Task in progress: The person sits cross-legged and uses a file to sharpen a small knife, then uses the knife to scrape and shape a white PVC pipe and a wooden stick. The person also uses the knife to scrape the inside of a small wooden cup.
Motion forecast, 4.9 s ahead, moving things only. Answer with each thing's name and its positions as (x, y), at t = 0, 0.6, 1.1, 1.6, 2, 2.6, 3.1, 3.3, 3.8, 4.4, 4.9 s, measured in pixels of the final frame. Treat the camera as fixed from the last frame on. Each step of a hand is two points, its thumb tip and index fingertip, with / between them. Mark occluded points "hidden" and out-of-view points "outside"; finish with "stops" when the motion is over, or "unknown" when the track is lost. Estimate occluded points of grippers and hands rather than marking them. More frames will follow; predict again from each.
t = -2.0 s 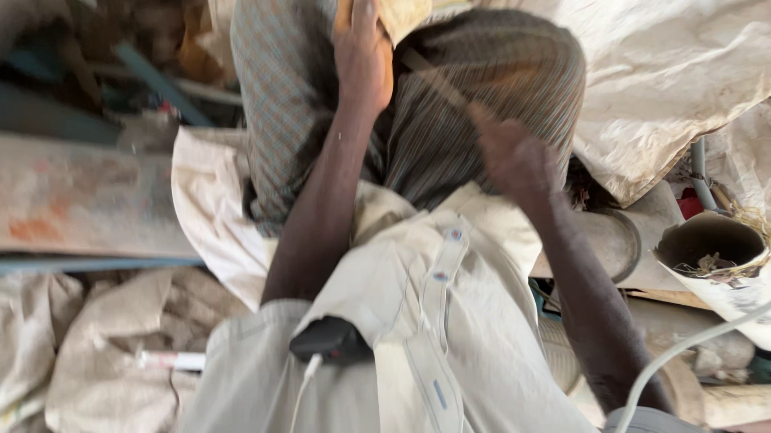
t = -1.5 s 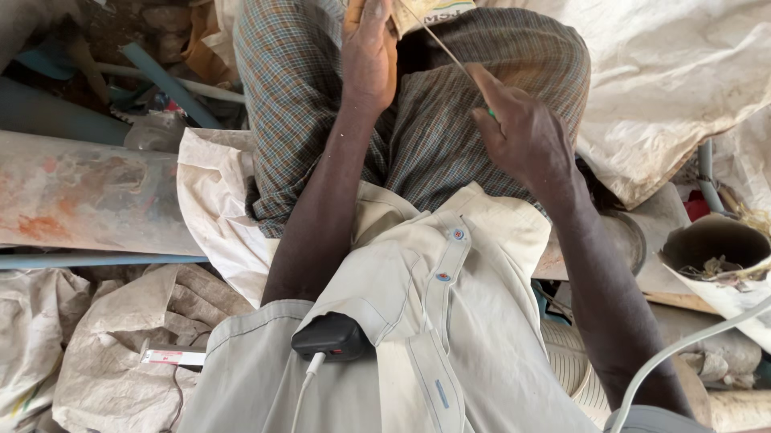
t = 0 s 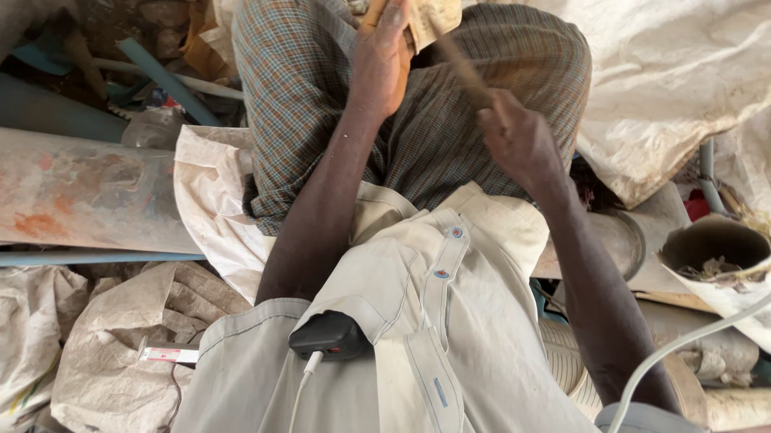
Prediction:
green-handled knife: (477, 87) (476, 90) (501, 77) (495, 75) (498, 47) (480, 69) (480, 72) (474, 89) (507, 118) (481, 121) (487, 112)
curved cream plastic piece: (429, 17) (435, 17) (446, 29) (439, 44) (437, 56) (426, 55) (438, 67) (431, 65) (403, 47) (431, 36) (421, 30)
left hand: (388, 14)/outside (417, 27)/(428, 17) (437, 45)/(434, 10) (428, 36)/(429, 6) (434, 48)/(430, 21) (419, 41)/(422, 32) (433, 59)/(434, 37) (426, 48)/(424, 28) (382, 42)/(387, 21) (419, 47)/(416, 19) (407, 42)/(397, 5)
right hand: (483, 110)/(480, 106) (492, 112)/(487, 111) (516, 103)/(515, 84) (511, 106)/(511, 72) (516, 77)/(512, 44) (500, 102)/(492, 65) (489, 109)/(485, 74) (487, 124)/(481, 88) (511, 153)/(511, 118) (481, 144)/(486, 104) (475, 128)/(489, 97)

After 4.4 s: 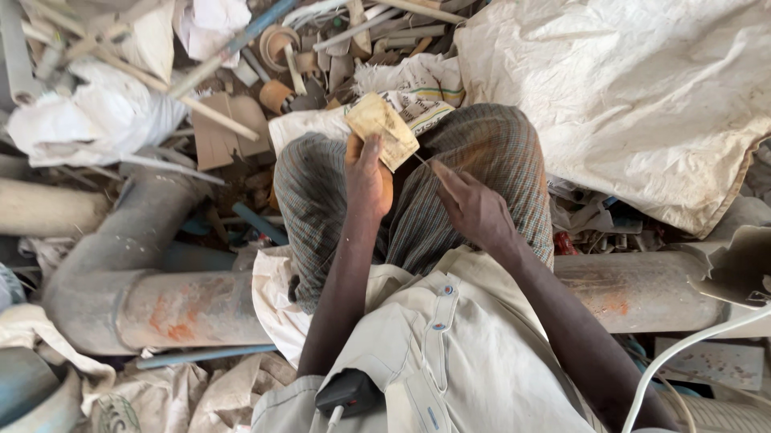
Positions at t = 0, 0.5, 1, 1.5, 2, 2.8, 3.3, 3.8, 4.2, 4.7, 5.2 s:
green-handled knife: (436, 176) (430, 168) (414, 179) (431, 169) (420, 174) (431, 177) (440, 166) (433, 156) (428, 147) (419, 165) (439, 168)
curved cream plastic piece: (382, 130) (373, 129) (361, 123) (364, 124) (366, 125) (367, 136) (371, 144) (324, 123) (204, 244) (209, 312) (213, 327)
left hand: (373, 140)/(370, 122) (362, 139)/(354, 118) (340, 131)/(335, 115) (337, 136)/(340, 122) (335, 135)/(341, 120) (337, 150)/(344, 133) (339, 156)/(355, 135) (322, 151)/(306, 132) (201, 269)/(199, 259) (186, 314)/(183, 310) (226, 327)/(224, 320)
right hand: (441, 192)/(437, 162) (427, 182)/(425, 158) (426, 196)/(418, 164) (426, 183)/(419, 151) (429, 185)/(423, 158) (433, 187)/(425, 158) (437, 177)/(426, 152) (459, 174)/(450, 149) (431, 168)/(432, 139) (422, 183)/(421, 158) (444, 182)/(449, 159)

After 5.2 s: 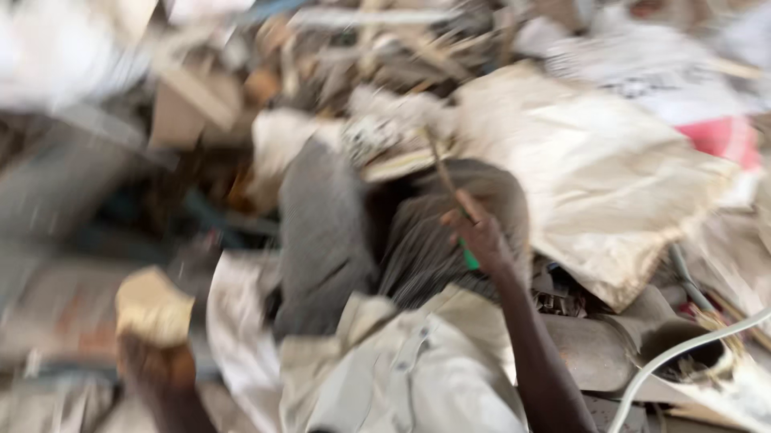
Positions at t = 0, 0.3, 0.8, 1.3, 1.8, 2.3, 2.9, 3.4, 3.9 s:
green-handled knife: (454, 198) (516, 197) (524, 222) (503, 203) (483, 201) (441, 141) (452, 94) (438, 102) (441, 124)
curved cream plastic piece: (154, 308) (167, 260) hidden hidden hidden hidden hidden hidden hidden
left hand: (171, 310)/(168, 302) (213, 246)/(211, 241) outside (314, 118)/(301, 111) (301, 122)/(295, 113) (285, 161)/(291, 161) (366, 122)/(363, 114) (402, 125)/(394, 112) (411, 117)/(404, 100)
right hand: (458, 213)/(463, 192) (517, 212)/(509, 192) (523, 220)/(516, 197) (503, 217)/(494, 201) (479, 210)/(482, 191) (432, 168)/(440, 152) (453, 108)/(457, 96) (445, 107)/(453, 104) (452, 130)/(453, 124)

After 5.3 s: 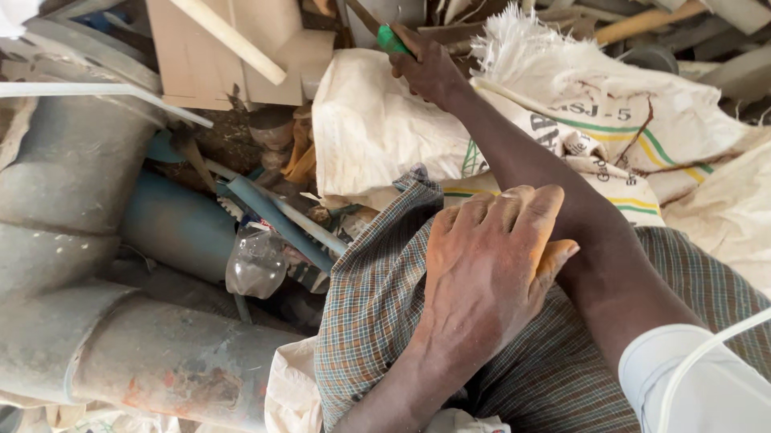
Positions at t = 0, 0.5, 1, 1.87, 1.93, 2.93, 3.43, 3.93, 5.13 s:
green-handled knife: (376, 26) (459, 23) (580, 141) (437, 29) (428, 22) (406, 48) (444, 28) hidden outside
brown cup-like pipe ring: hidden (352, 20) (489, 71) hidden hidden hidden hidden hidden outside
left hand: (576, 249)/(556, 191) (577, 268)/(561, 203) (576, 281)/(565, 220) (576, 282)/(567, 230) (575, 282)/(565, 230) (572, 285)/(569, 228) (569, 287)/(567, 230) (579, 289)/(579, 233) (564, 285)/(566, 234)
right hand: (394, 55)/(395, 22) (483, 58)/(475, 24) (610, 175)/(610, 143) unknown

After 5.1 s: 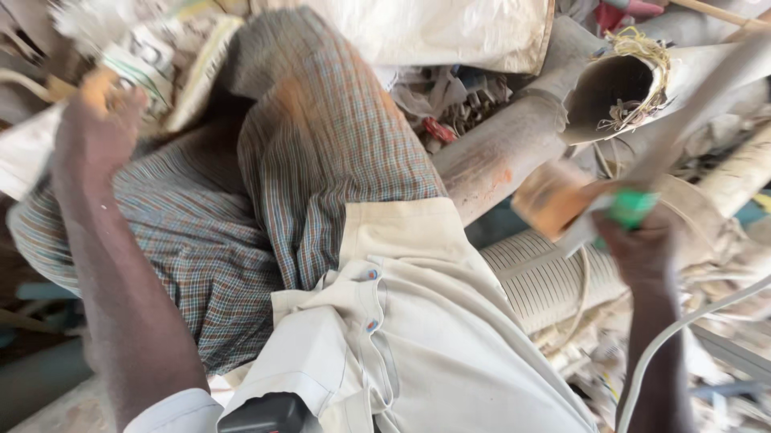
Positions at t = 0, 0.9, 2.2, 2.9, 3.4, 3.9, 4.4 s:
green-handled knife: (669, 144) outside (261, 124) (240, 70) (261, 138) (281, 154) (242, 201)
brown cup-like pipe ring: (552, 198) outside (405, 18) stops
short white PVC pipe: (583, 229) outside (213, 147) (200, 141) (178, 135) (148, 144) (73, 212)
left hand: (135, 98)/(119, 81) (195, 152)/(170, 136) (221, 167)/(232, 143) (225, 172)/(190, 142) (238, 172)/(196, 145) (195, 171)/(164, 145) (106, 201)/(64, 182)
right hand: (593, 206)/(597, 196) outside (307, 191)/(293, 159) (262, 117)/(263, 107) (288, 128)/(271, 104) (307, 195)/(289, 160) (285, 236)/(263, 198)

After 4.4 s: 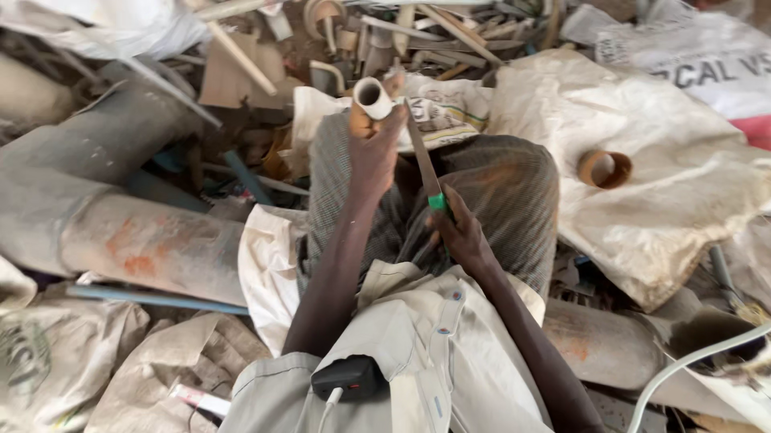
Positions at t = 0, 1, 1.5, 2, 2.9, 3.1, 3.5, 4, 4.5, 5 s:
green-handled knife: (428, 174) (403, 173) (435, 181) (395, 173) (425, 177) (419, 179) (419, 191) (435, 155) (412, 155) (450, 148)
short white PVC pipe: (377, 103) (367, 119) (360, 128) (344, 108) (370, 121) (374, 125) (354, 135) (390, 118) (393, 132) (390, 131)
left hand: (397, 111)/(388, 90) (363, 119)/(341, 98) (347, 120)/(330, 107) (339, 109)/(325, 96) (357, 105)/(340, 90) (367, 114)/(355, 102) (374, 133)/(364, 117) (372, 129)/(359, 116) (374, 135)/(361, 123) (375, 136)/(363, 124)
right hand: (432, 212)/(435, 185) (422, 199)/(424, 174) (426, 210)/(434, 181) (418, 212)/(416, 181) (424, 207)/(433, 179) (418, 208)/(422, 182) (415, 213)/(419, 187) (426, 188)/(438, 164) (431, 183)/(437, 155) (434, 181)/(443, 161)

